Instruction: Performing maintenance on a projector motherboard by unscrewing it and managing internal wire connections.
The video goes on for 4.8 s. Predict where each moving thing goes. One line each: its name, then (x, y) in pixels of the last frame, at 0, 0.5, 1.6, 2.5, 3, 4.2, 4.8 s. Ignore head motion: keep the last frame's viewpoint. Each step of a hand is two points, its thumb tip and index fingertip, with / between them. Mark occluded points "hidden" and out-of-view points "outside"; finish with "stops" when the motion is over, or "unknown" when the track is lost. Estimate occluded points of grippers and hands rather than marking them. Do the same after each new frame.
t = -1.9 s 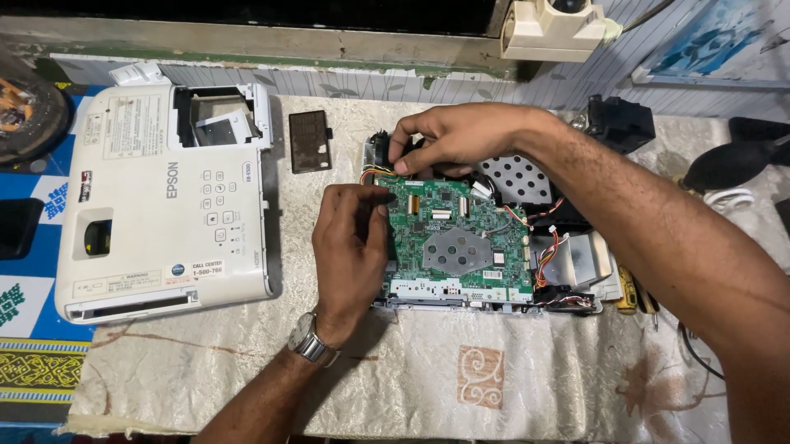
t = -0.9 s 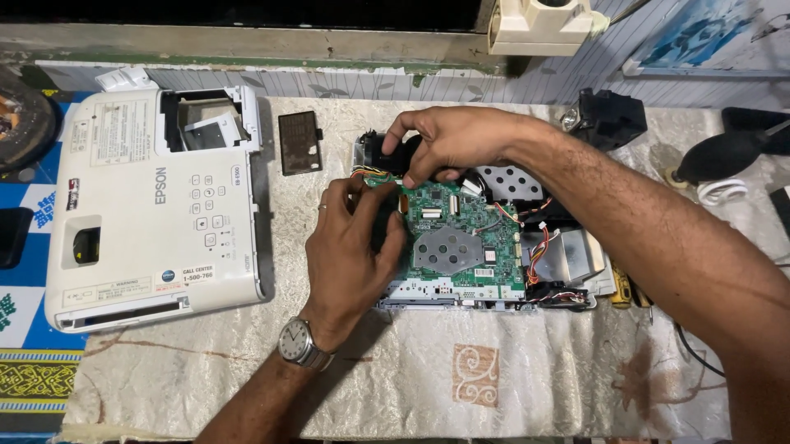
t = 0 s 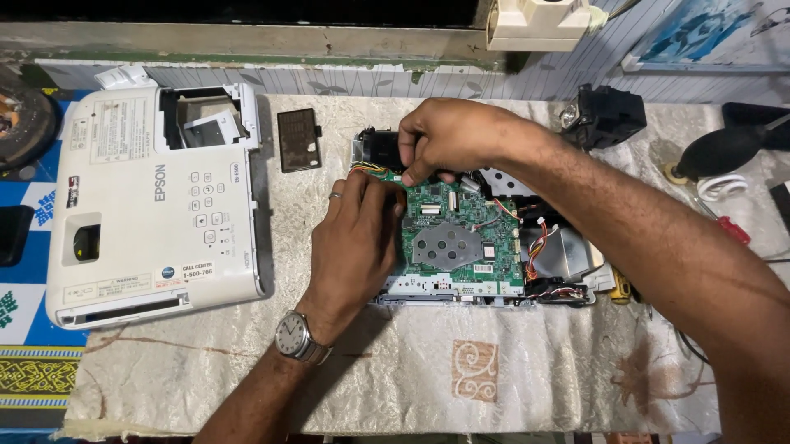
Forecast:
metal tweezers: hidden hidden hidden hidden (621, 248) (494, 208) (477, 208)
left hand: (395, 206)/(398, 195) (396, 209)/(396, 197) (391, 201)/(392, 190) (375, 195)/(371, 205) (368, 191)/(369, 198) (381, 208)/(385, 192) (382, 212)/(388, 199)
right hand: (407, 188)/(411, 172) (412, 180)/(422, 175) (632, 185)/(637, 184) (669, 225)/(675, 226) (613, 251)/(606, 236) (512, 220)/(508, 214) (488, 203)/(490, 195)

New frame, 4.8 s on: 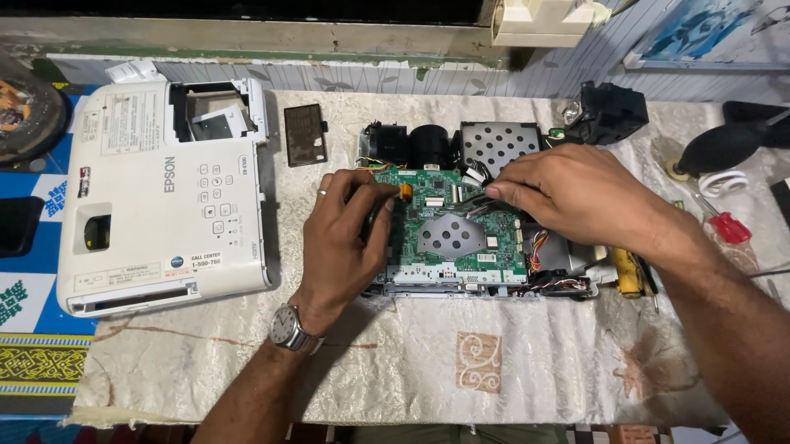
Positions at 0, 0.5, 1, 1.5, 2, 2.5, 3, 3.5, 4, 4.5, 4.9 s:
metal tweezers: (479, 200) (476, 198) (478, 198) (481, 198) (479, 198) (474, 196) (469, 194) (469, 195) (472, 194) (477, 189) (502, 167)
left hand: (386, 201)/(392, 189) (388, 202)/(392, 190) (403, 211)/(411, 197) (414, 213)/(425, 206) (420, 211)/(430, 206) (420, 210)/(428, 203) (422, 208)/(429, 204) (425, 207)/(432, 205) (418, 199)/(429, 195) (418, 197)/(430, 191) (427, 196)/(439, 180)
right hand: (490, 194)/(491, 188) (485, 194)/(486, 183) (492, 181)/(490, 193) (504, 184)/(506, 193) (500, 186)/(497, 192) (490, 183)/(489, 188) (492, 177)/(490, 197) (488, 180)/(496, 200) (487, 179)/(493, 200) (497, 175)/(503, 198) (528, 165)/(522, 175)

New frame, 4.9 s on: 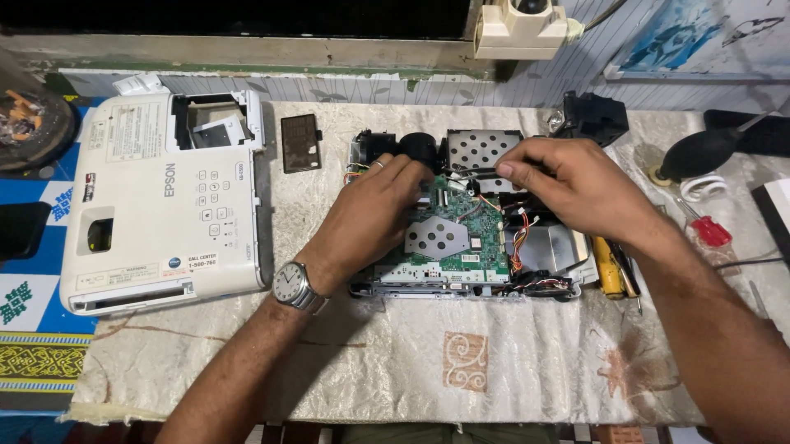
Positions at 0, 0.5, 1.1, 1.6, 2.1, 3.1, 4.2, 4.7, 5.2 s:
metal tweezers: (484, 171) (490, 194) (458, 259) (469, 244) (471, 244) (493, 220) (471, 112) (451, 134) (466, 158)
left hand: (413, 200)/(424, 184) (442, 213)/(441, 228) (447, 218)/(439, 259) (425, 216)/(433, 237) (395, 188)/(405, 210) (398, 195)/(407, 205) (425, 187)/(431, 183) stops
right hand: (508, 169)/(503, 179) (511, 219)/(509, 196) (444, 295)/(457, 239) (467, 253)/(464, 236) (461, 238)/(462, 230) (495, 228)/(496, 211) (477, 127)/(471, 119) (452, 135)/(463, 145) (469, 158)/(462, 153)

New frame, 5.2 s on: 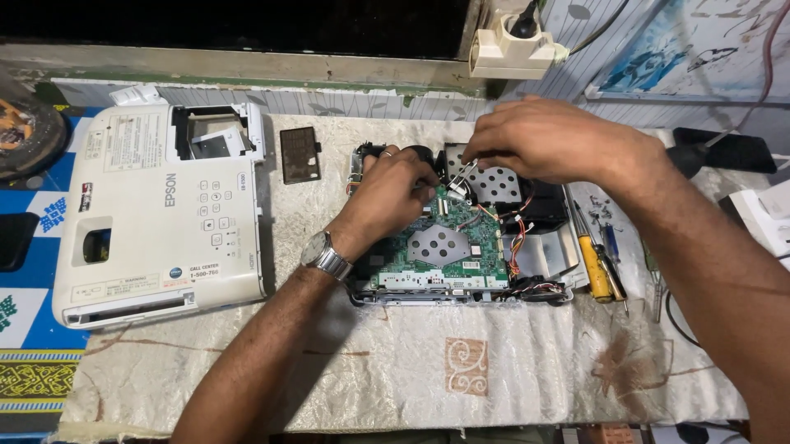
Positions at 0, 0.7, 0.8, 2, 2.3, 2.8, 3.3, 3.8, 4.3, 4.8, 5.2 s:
metal tweezers: (469, 166) (442, 169) stops
right hand: (473, 166)/(464, 162) (459, 171)/(438, 179) (453, 175)/(438, 179) (449, 175)/(438, 181) (460, 163)/(447, 179) (459, 160)/(445, 176) (467, 166)/(444, 176) (466, 177)/(445, 178) (457, 169)/(440, 181) (463, 173)/(441, 180) (451, 161)/(444, 174)

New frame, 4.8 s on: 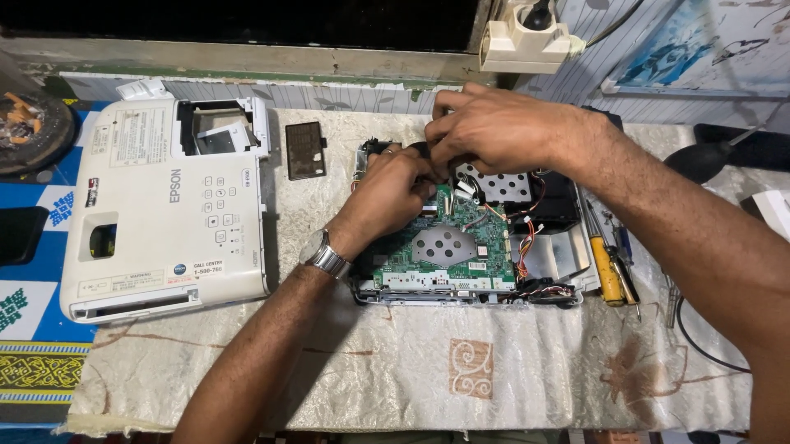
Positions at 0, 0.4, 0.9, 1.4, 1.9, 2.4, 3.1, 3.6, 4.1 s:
metal tweezers: (449, 173) (452, 172) (491, 113) (600, 146) (590, 213) hidden hidden hidden hidden
left hand: (434, 189)/(441, 184) (435, 189)/(444, 182) (390, 153)/(404, 144) (375, 178)/(389, 166) (388, 196)/(375, 151) (391, 203)/(378, 153) (394, 205)/(381, 153) (396, 198)/(380, 147) (387, 203)/(375, 153)
right hand: (473, 171)/(450, 178) (461, 159)/(453, 172) (496, 119)/(485, 104) (613, 167)/(615, 145) (589, 219)/(593, 207) (536, 224)/(529, 213) (513, 251)/(512, 241) (516, 245)/(513, 242) (506, 235)/(510, 232)

